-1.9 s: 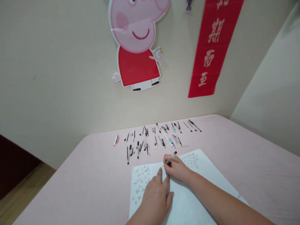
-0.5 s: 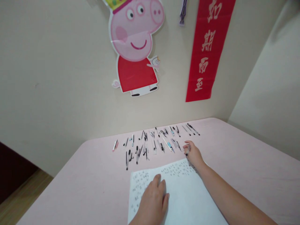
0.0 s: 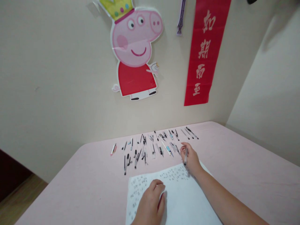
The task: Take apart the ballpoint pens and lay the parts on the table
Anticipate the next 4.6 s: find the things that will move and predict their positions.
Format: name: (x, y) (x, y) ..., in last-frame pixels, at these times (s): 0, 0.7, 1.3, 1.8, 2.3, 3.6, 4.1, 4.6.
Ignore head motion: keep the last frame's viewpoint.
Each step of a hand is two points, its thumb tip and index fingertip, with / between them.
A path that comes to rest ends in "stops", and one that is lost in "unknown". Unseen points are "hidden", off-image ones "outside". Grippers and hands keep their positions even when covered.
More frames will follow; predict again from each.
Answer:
clear ballpoint pen with black end: (186, 156) (171, 176) (172, 173) (168, 172) (168, 173) (162, 168) (173, 151) (205, 142)
left hand: (163, 194)/(168, 189) (157, 185)/(159, 176) (155, 184)/(159, 181) (155, 183)/(157, 183) (157, 184)/(160, 184) (155, 180)/(157, 183) (158, 182)/(154, 176) (158, 185)/(156, 178)
right hand: (180, 151)/(180, 145) (158, 177)/(159, 172) (161, 169)/(156, 170) (165, 162)/(155, 174) (163, 165)/(152, 171) (167, 157)/(163, 158) (181, 146)/(179, 147) (214, 145)/(213, 144)

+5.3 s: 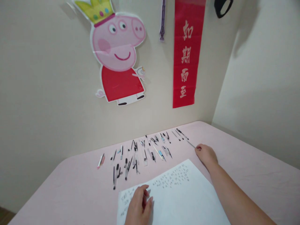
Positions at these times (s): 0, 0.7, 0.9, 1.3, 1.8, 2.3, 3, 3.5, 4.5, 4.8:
translucent pink pen barrel: (165, 151) (165, 151) (165, 151) (165, 151) (165, 151) hidden hidden hidden (145, 187) (144, 194)
left hand: (151, 196)/(149, 189) (150, 198)/(150, 191) (150, 198)/(151, 193) (150, 200)/(152, 197) (150, 200)/(152, 197) (150, 201)/(152, 197) (149, 201)/(152, 196) (150, 202)/(152, 196) (146, 195)/(149, 190) (147, 195)/(149, 191)
right hand: (197, 149)/(196, 149) (189, 147)/(188, 144) (180, 153)/(179, 155) (178, 155)/(180, 159) (176, 154)/(173, 152) (165, 155)/(163, 149) (166, 155)/(165, 153) (167, 154)/(166, 155) (148, 187)/(151, 188) (167, 153)/(162, 153)

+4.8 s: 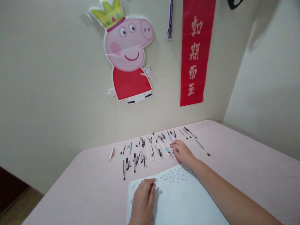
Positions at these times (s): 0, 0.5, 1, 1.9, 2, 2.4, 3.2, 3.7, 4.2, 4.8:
right hand: (173, 149)/(169, 149) (176, 149)/(172, 150) (173, 150)/(170, 149) (153, 176)/(156, 173) (154, 176)/(156, 174) (157, 165)/(157, 167) (171, 151)/(167, 148) (173, 150)/(170, 147) (174, 150)/(170, 147) (171, 149)/(168, 150)

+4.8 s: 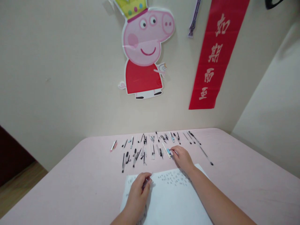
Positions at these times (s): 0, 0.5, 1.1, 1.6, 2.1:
small black pen part: (172, 151) (156, 168) (153, 175) hidden hidden
right hand: (173, 151)/(170, 151) (158, 167)/(157, 170) (153, 175)/(154, 173) (167, 155)/(167, 158) (180, 155)/(182, 154)

